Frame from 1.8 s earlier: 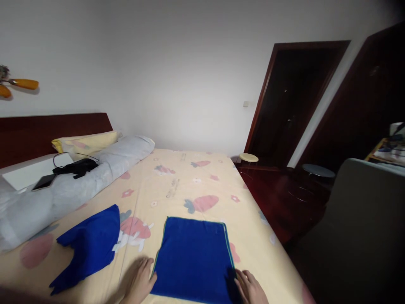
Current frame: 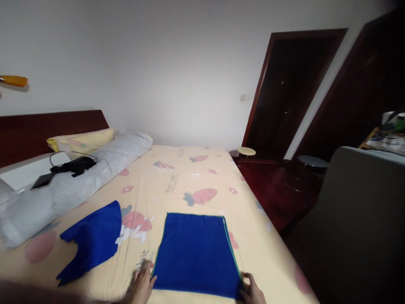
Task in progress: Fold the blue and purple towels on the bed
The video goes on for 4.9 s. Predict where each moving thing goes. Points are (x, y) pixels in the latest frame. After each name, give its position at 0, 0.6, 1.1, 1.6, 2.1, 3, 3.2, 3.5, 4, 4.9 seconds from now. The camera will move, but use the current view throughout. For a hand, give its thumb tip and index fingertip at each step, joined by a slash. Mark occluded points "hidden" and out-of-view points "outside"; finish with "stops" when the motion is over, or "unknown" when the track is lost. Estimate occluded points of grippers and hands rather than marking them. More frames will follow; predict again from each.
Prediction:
left hand: (150, 277)/(155, 266) (184, 262)/(186, 245) (157, 264)/(162, 247) (177, 242)/(177, 230) (185, 246)/(184, 232) (188, 294)/(193, 272) (176, 298)/(183, 276) (150, 293)/(163, 282) (153, 269)/(157, 268) (183, 278)/(187, 257)
right hand: (243, 291)/(240, 277) (198, 266)/(199, 249) (221, 261)/(224, 248) (207, 242)/(208, 231) (194, 237)/(195, 226) (201, 293)/(197, 274) unknown

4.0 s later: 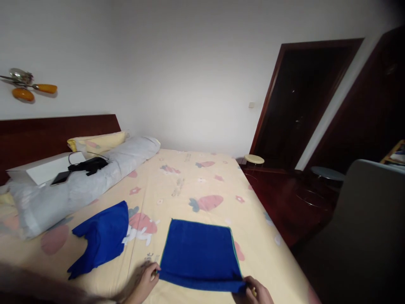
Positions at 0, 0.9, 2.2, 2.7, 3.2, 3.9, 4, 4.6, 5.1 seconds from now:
blue towel with green trim: (201, 255) (200, 252) hidden (201, 262) (201, 265) (201, 263) stops
left hand: (157, 272)/(160, 272) (185, 285)/(190, 263) unknown
right hand: (245, 285)/(241, 286) (203, 290)/(202, 269) unknown

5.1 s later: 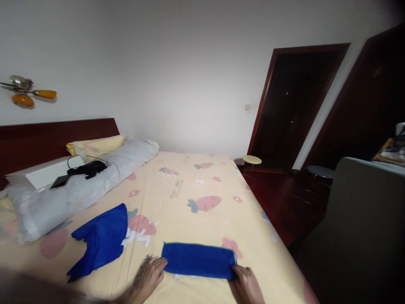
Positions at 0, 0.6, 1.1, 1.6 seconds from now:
blue towel with green trim: (199, 260) (198, 247) stops
left hand: (157, 270)/(169, 262) (182, 253)/(188, 236) (170, 256)/(173, 239) (162, 257)/(168, 239)
right hand: (238, 276)/(230, 267) (214, 253)/(208, 236) (223, 260)/(220, 245) (231, 244)/(224, 241)

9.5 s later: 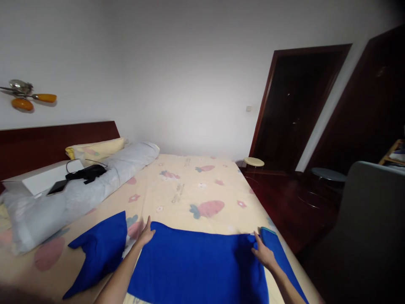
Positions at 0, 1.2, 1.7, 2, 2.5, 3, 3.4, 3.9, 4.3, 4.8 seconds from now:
left hand: (155, 231)/(151, 218) (128, 286)/(121, 295) (118, 296)/outside (136, 278)/(141, 269) (185, 287)/(187, 267) (142, 282)/(144, 265) (192, 279)/(195, 260) (137, 261)/(133, 250) (196, 270)/(201, 252) (155, 245)/(152, 236)

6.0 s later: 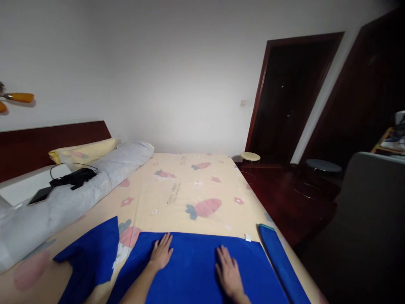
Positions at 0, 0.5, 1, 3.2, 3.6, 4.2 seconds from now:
left hand: (171, 249)/(172, 236) (155, 243)/(154, 235) (163, 253)/(165, 240) unknown
right hand: (218, 263)/(218, 249) (195, 288)/(195, 268) (196, 289)/(196, 268) unknown

